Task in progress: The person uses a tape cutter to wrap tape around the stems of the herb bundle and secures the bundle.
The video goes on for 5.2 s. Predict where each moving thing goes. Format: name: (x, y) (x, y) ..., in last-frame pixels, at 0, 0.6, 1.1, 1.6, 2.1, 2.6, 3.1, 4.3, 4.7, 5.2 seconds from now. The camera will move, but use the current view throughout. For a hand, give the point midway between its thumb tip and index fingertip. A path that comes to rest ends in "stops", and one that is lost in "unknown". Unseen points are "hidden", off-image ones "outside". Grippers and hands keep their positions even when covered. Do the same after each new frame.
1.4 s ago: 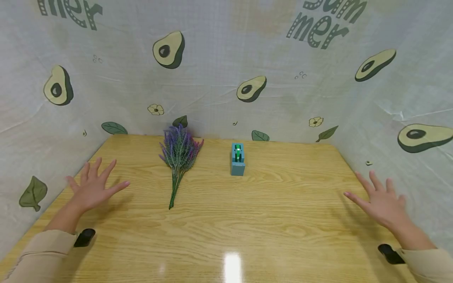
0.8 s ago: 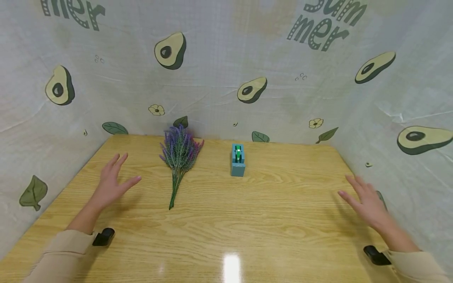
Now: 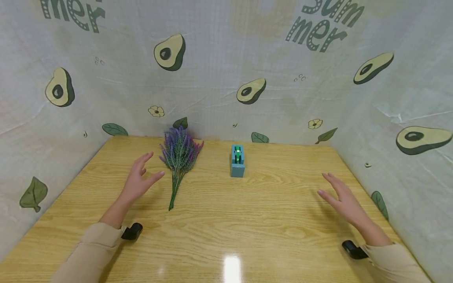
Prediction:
right hand: (326, 183) (313, 181) (304, 181) (297, 180) (290, 179) (282, 178) (274, 177) (253, 172) (247, 169) (243, 165)

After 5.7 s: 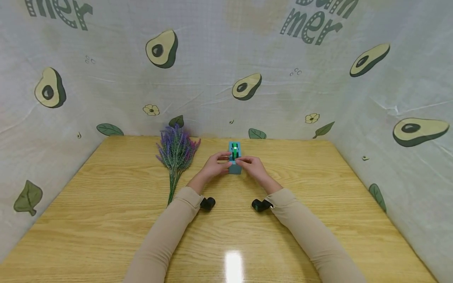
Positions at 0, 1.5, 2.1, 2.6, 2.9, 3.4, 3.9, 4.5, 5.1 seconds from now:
strip of clear tape: hidden (235, 157) (236, 161) (236, 165) (237, 168) (237, 175) (237, 184) (239, 187) (239, 190)
left hand: (233, 158) (233, 158) (233, 158) (233, 158) (233, 158) (233, 159) (232, 159) (231, 160) (211, 158)
right hand: (237, 161) (237, 158) (237, 166) (238, 175) (239, 180) (239, 193) (239, 208) (243, 212) (244, 212)

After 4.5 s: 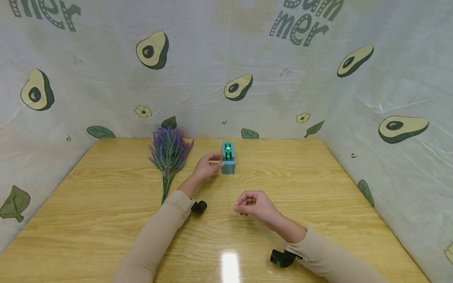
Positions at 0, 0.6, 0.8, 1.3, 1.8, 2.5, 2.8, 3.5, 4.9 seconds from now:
purple lavender bundle: (169, 160) (169, 160) (169, 160) (169, 160) (169, 160) (168, 160) (169, 161) (167, 162) (177, 192)
strip of clear tape: (231, 186) (232, 189) (232, 189) (232, 189) (232, 190) (232, 191) (232, 191) (234, 195) (240, 183)
left hand: (224, 160) (204, 159) (197, 159) (179, 162) (166, 174) (165, 190) (164, 191) (152, 190) (135, 212)
right hand: (236, 211) (237, 211) (237, 211) (237, 211) (237, 211) (236, 212) (237, 211) (238, 209) (243, 186)

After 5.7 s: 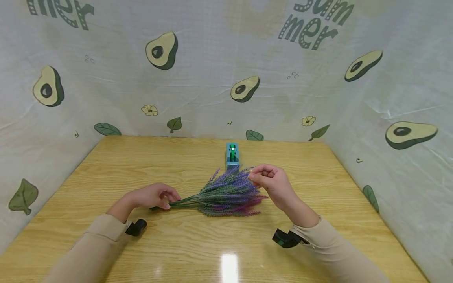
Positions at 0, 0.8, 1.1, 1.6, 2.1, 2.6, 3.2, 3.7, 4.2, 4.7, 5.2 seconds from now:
purple lavender bundle: (215, 198) (245, 195) (256, 196) (274, 193) (280, 191) (279, 191) (275, 181) (277, 178) (281, 185) (285, 189) (285, 188)
strip of clear tape: (248, 175) (250, 175) (249, 175) (248, 178) (247, 181) (245, 183) (244, 188) (243, 194) (242, 200) (242, 202) (241, 196)
left hand: (174, 206) (205, 199) (217, 198) (233, 195) (240, 194) (232, 194) (229, 189) (229, 187) (232, 191) (235, 193) (236, 192)
right hand: (252, 176) (253, 177) (252, 178) (250, 181) (249, 185) (248, 186) (247, 192) (246, 199) (244, 207) (242, 211) (241, 211)

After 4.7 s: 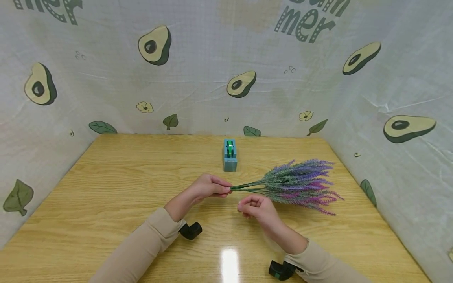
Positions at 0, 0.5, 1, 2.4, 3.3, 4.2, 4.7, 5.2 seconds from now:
strip of clear tape: (239, 200) (238, 193) (236, 188) (235, 194) (235, 194) (237, 191) (238, 191) (237, 187)
right hand: (239, 209) (239, 208) (240, 218) (248, 193) stops

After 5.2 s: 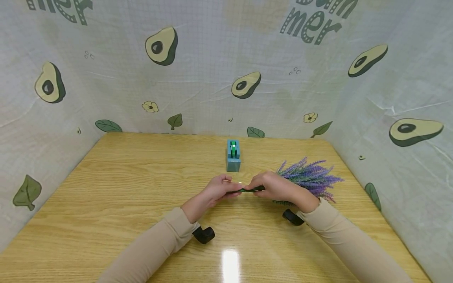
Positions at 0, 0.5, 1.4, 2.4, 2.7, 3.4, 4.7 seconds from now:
right hand: (251, 194) (253, 193) (253, 193) (250, 191) (251, 192) (248, 188) (251, 184)

